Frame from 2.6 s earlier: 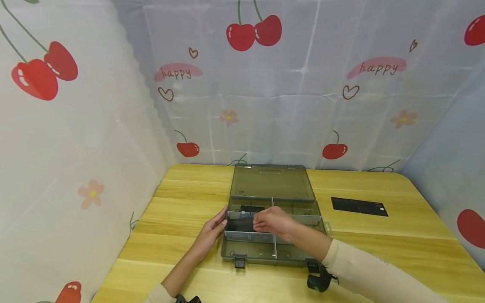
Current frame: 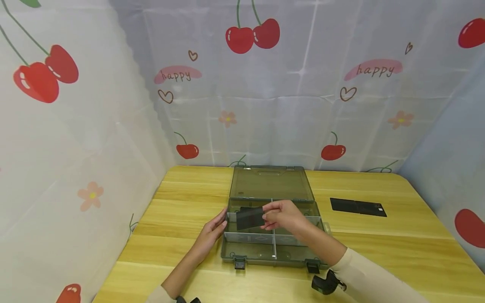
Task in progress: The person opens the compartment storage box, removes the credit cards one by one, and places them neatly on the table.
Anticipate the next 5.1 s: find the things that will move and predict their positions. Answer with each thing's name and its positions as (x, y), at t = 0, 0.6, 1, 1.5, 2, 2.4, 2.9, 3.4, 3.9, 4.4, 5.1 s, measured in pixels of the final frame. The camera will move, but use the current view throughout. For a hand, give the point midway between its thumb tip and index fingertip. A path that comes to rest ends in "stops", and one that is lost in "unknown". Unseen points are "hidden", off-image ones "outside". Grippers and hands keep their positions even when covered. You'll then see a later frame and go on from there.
black credit card: (251, 219) (256, 221) (259, 222) (268, 220) (278, 215) (286, 214) (296, 211) (305, 210) (315, 209) (328, 205) (340, 204)
right hand: (265, 213) (270, 214) (274, 214) (284, 213) (294, 210) (302, 210) (314, 208) (322, 207) (334, 206) (344, 204) (358, 205)

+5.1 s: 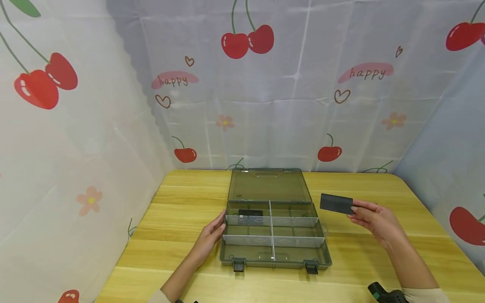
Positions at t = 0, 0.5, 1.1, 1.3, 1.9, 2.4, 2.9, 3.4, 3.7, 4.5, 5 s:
black credit card: (336, 204) (343, 208) (347, 214) (348, 216) (347, 220) (346, 220) (347, 220) (348, 219) (348, 219) (347, 219) (343, 219)
right hand: (354, 205) (359, 208) (363, 216) (363, 217) (360, 220) (361, 220) (362, 220) (364, 219) (365, 219) (365, 218) (367, 215)

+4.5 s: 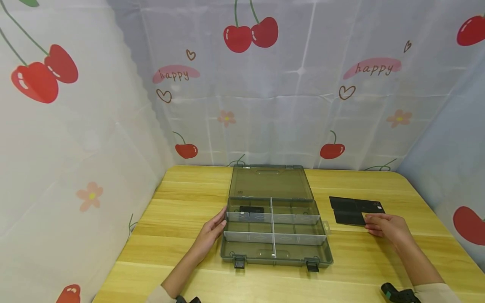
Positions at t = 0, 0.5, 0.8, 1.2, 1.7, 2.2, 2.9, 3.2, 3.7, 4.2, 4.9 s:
right hand: (367, 217) (370, 214) (367, 215) (361, 220) (354, 226) (356, 228) (359, 226) (359, 227) (358, 220) (351, 205) (320, 195)

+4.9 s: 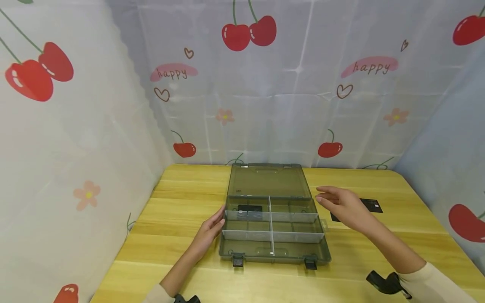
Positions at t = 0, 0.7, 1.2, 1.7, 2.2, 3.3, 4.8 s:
black credit card with chip: (250, 210) (250, 210) (250, 210) (250, 210) (250, 210) (250, 210) (240, 208)
right hand: (318, 193) (285, 195) (273, 194) (265, 193) (262, 194) (257, 196) (254, 199)

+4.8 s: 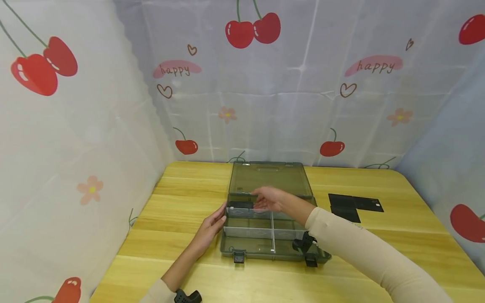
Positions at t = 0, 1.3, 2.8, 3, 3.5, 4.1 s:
black credit card with chip: (242, 206) (238, 203) (241, 197) (242, 196) (245, 193) (253, 195)
right hand: (256, 197) (248, 198) (254, 193) (256, 191) (260, 189) (268, 190)

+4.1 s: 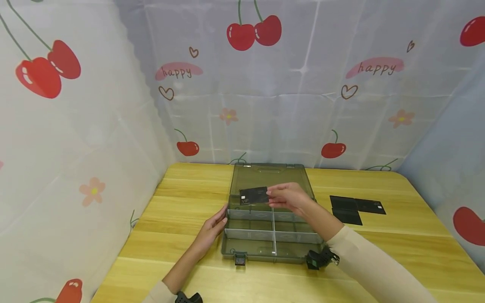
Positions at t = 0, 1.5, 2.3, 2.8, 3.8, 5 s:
black credit card with chip: (254, 196) (268, 205) (281, 205) (293, 205) (318, 200) (350, 199)
right hand: (269, 192) (284, 201) (297, 201) (310, 201) (333, 196) (366, 198)

